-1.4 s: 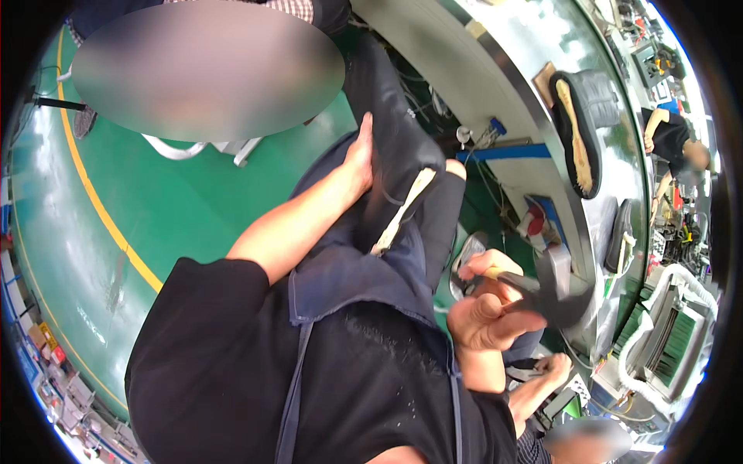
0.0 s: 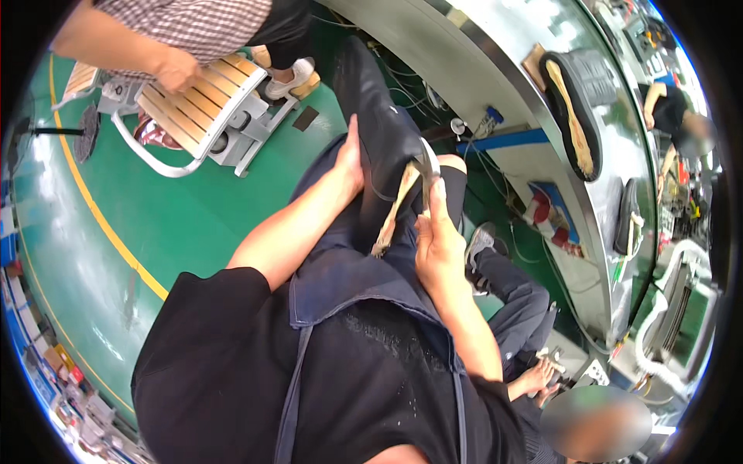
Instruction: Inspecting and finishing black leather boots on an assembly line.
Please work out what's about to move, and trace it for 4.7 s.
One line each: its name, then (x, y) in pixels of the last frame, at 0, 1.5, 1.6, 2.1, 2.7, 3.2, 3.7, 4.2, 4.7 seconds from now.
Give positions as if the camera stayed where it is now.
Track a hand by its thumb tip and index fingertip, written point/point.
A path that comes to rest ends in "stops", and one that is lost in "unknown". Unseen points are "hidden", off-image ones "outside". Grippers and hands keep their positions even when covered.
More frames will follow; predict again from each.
tall black leather boot: (381, 130) (337, 87) (334, 86) (369, 72) (382, 143) (377, 163) (378, 166) stops
tall black leather boot: (577, 102) (581, 84) (577, 83) (611, 138) (553, 268) (530, 260) (525, 256) (522, 252) (517, 232)
yellow-handled hammer pliers: (430, 174) (606, 172) stops
left hand: (358, 115)/(396, 121) (335, 99)/(357, 104) (330, 97)/(352, 102) (339, 56)/(376, 58) (370, 94)/(389, 109) (365, 113)/(376, 128) (367, 116)/(377, 132) (371, 116)/(380, 132) (380, 121)/(381, 134)
right hand: (419, 209)/(429, 165) (575, 74)/(574, 93) (574, 73)/(570, 87) (612, 145)/(612, 138) (548, 288)/(548, 267) (529, 276)/(528, 256) (526, 272)/(522, 252) (525, 268)/(522, 249) (517, 254)/(513, 235)

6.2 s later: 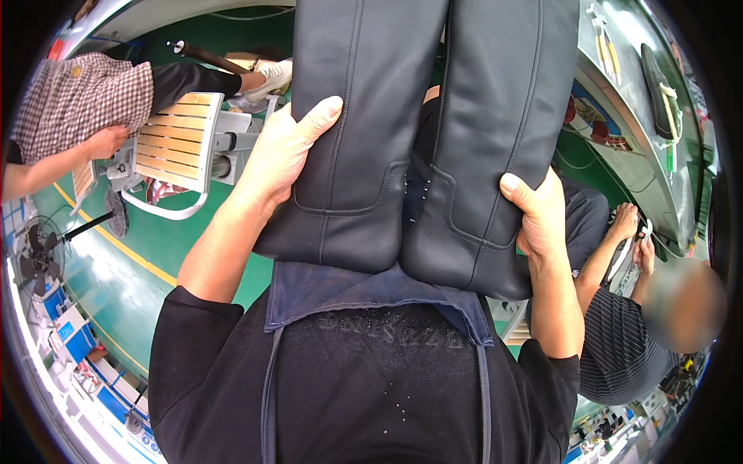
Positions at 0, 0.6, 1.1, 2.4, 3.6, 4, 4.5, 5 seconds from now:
tall black leather boot: (352, 128) (354, 103) (349, 33) (209, 77) (274, 92) (313, 94) (334, 90) (332, 89)
tall black leather boot: (493, 139) (522, 118) (541, 25) outside stops
small metal tack: hidden hidden hidden hidden outside (349, 153) (357, 168) (353, 169)
left hand: (338, 99)/(343, 98) (328, 91)/(329, 78) (316, 79)/(325, 68) (232, 102)/(253, 101) (227, 90)/(270, 64) (261, 68)/(321, 54) (274, 65)/(341, 55) (274, 65)/(335, 53)
right hand: (506, 175)/(508, 145) (516, 182)/(527, 138) (544, 131)/(535, 95) outside outside (349, 153)/(350, 140) (361, 166)/(362, 158) (357, 166)/(358, 156)

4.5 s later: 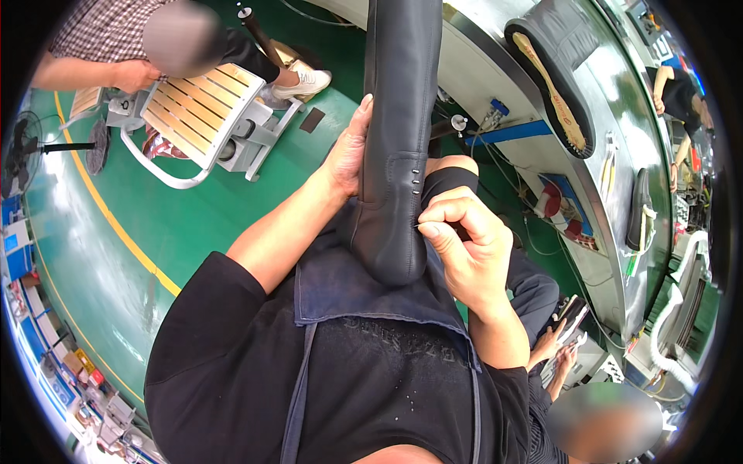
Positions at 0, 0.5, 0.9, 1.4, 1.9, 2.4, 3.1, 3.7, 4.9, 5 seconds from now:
tall black leather boot: (397, 139) (403, 139) (395, 138) (380, 131) (338, 107) (379, 117) (397, 107) (401, 92) outside outside
yellow-handled hammer pliers: (608, 166) (608, 166) (608, 166) (608, 166) (601, 156) (618, 170) (435, 184) (488, 125) (608, 132) (608, 132)
small metal tack: (418, 224) (416, 224) (409, 227) (405, 212) (363, 207) (401, 208) (420, 178) (433, 156) hidden hidden
left hand: (362, 93)/(411, 109) (364, 94)/(411, 108) (364, 101)/(407, 109) (346, 96)/(401, 114) (345, 118)/(373, 128) (344, 96)/(396, 110) (372, 82)/(413, 93) (395, 54)/(432, 72) outside outside
right hand: (421, 223)/(426, 219) (418, 223)/(425, 216) (414, 230)/(416, 218) (584, 164)/(605, 152) (589, 154)/(607, 159) (602, 180)/(599, 159) (478, 219)/(459, 182) (511, 161)/(510, 117) (591, 62)/(554, 35) (589, 63)/(553, 37)

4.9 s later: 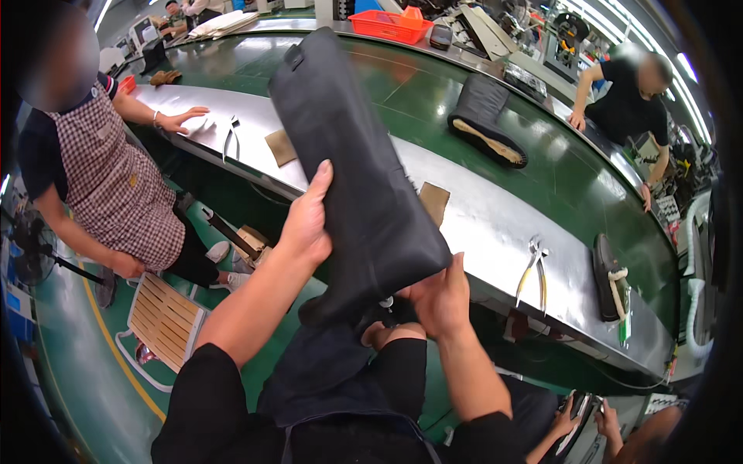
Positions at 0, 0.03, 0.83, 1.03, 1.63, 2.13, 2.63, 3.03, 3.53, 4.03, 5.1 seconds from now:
tall black leather boot: (358, 186) (362, 180) (340, 71) stops
left hand: (325, 163)/(355, 164) (331, 157)/(360, 159) (332, 211)/(328, 205) (330, 343)/(332, 330) (335, 382)/(336, 376) (340, 398)/(341, 385) (337, 392)/(338, 382) stops
right hand: (453, 248)/(420, 226) (446, 256)/(418, 230) (386, 176)/(388, 167) (381, 309)/(382, 295) (382, 405)/(385, 399) (363, 424)/(369, 424) (362, 412)/(366, 408) stops

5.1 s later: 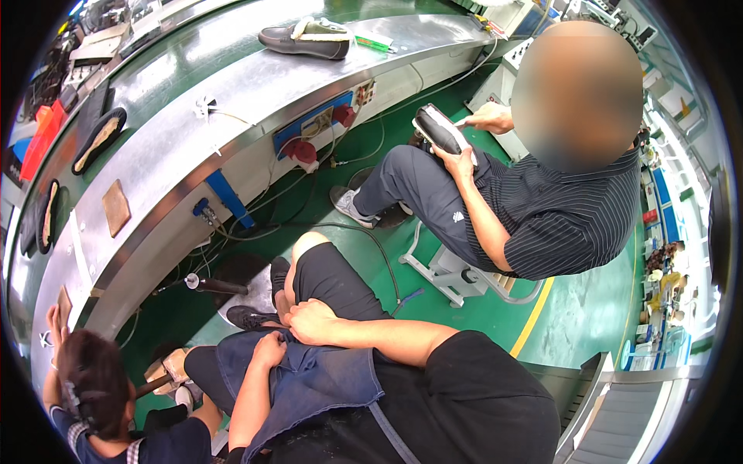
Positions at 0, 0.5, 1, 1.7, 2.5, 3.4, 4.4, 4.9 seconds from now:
right hand: (295, 328)/(297, 323) (294, 326)/(292, 317) (359, 149)/(381, 130) (315, 262)/(319, 233) (308, 262)/(310, 233) stops

